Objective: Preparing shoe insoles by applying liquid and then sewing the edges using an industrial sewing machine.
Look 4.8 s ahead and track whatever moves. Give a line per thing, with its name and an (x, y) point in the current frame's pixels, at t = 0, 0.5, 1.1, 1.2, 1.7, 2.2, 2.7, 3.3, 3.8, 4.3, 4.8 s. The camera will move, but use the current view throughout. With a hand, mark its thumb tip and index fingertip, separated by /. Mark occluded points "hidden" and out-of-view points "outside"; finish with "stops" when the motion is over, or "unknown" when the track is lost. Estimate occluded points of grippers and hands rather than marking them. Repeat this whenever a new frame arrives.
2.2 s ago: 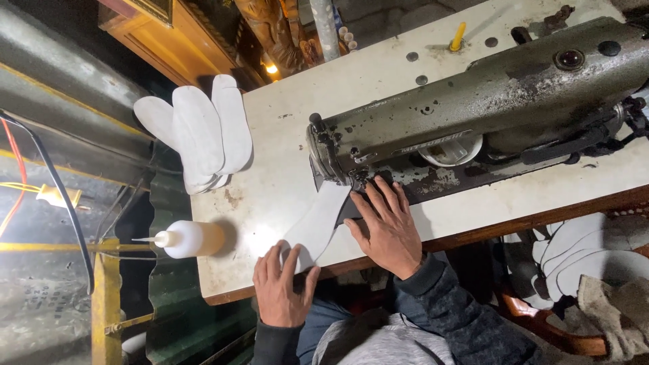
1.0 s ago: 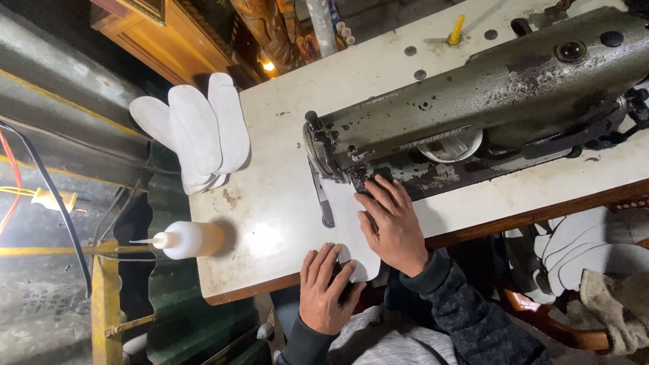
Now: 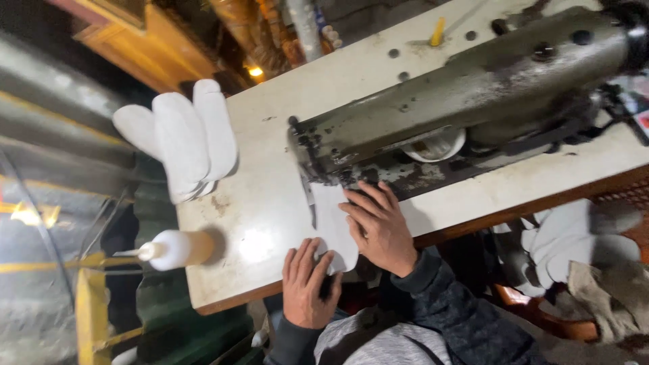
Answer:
white shoe insole: (333, 220) (335, 219) (334, 215) (333, 215) (333, 210) (331, 208) stops
left hand: (340, 275)/(333, 253) (343, 270)/(330, 248) (339, 264)/(328, 241) (340, 264)/(329, 240) (341, 259)/(329, 234) (337, 254)/(325, 230) (338, 249)/(325, 224) (337, 243)/(323, 220) (336, 240)/(322, 218) (337, 238)/(322, 216) (330, 234)/(323, 216)

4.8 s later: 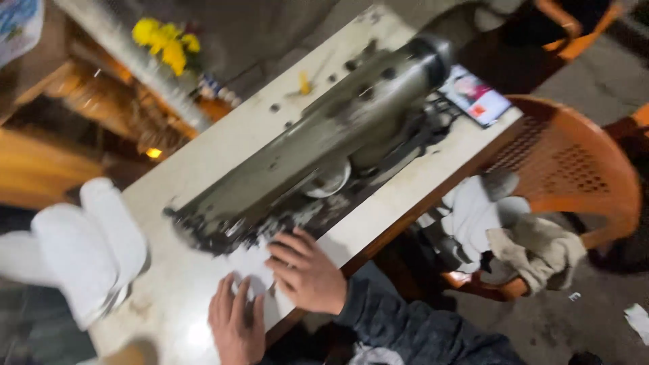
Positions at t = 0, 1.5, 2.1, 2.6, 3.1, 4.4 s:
left hand: (261, 294)/(247, 279) (255, 280)/(242, 263) (251, 275)/(238, 258) (253, 271)/(241, 252) (255, 273)/(241, 253) (255, 269)/(233, 253)
right hand: (272, 274)/(266, 262) (277, 279)/(263, 259) (278, 280)/(263, 259) (277, 280)/(263, 256) (271, 277)/(260, 258) (260, 290)/(259, 255)

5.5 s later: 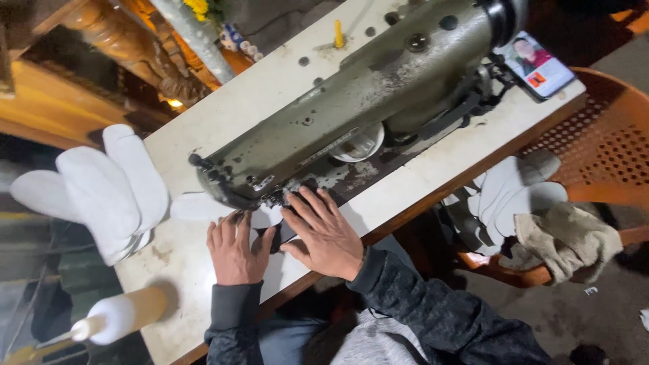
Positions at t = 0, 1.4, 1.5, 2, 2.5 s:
white shoe insole: (221, 209) (230, 241) (236, 243) (248, 249) (268, 258)
left hand: (275, 229)/(251, 214) (269, 240)/(248, 225) (269, 245)/(247, 229) (260, 286)/(238, 270) (271, 321)/(275, 295)

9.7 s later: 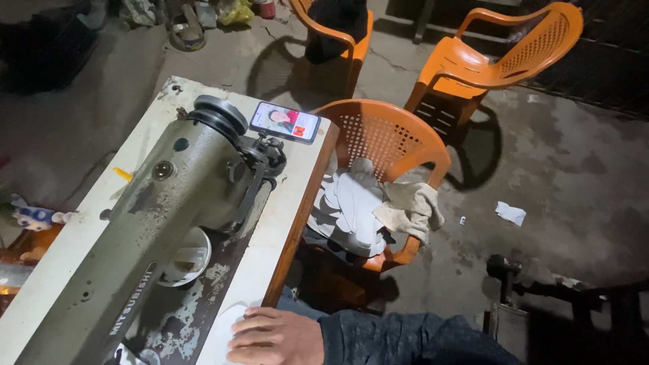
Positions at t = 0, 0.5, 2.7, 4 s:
white shoe insole: (222, 343) outside outside outside
right hand: outside/(230, 357) outside outside outside

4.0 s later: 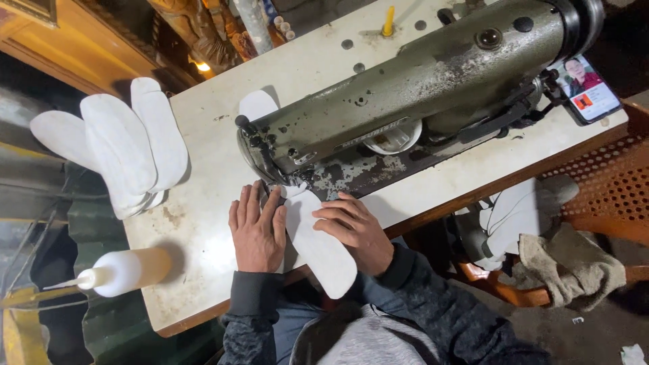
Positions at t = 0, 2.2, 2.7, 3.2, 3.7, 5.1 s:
white shoe insole: (274, 188) hidden (233, 165) (233, 173) (164, 154) (164, 154)
white shoe insole: (319, 244) (320, 188) (305, 228) (299, 223) (298, 216) (306, 201)
left hand: (284, 209)/(278, 190) (301, 180)/(301, 166) (222, 218)/(219, 204) (204, 215)/(202, 208) (209, 208)/(180, 199) (322, 222)/(310, 188)
right hand: (319, 226)/(312, 228) (333, 243)/(320, 225) (327, 226)/(317, 225) (324, 227)/(312, 226) (326, 227)/(311, 224) (326, 247)/(314, 222)

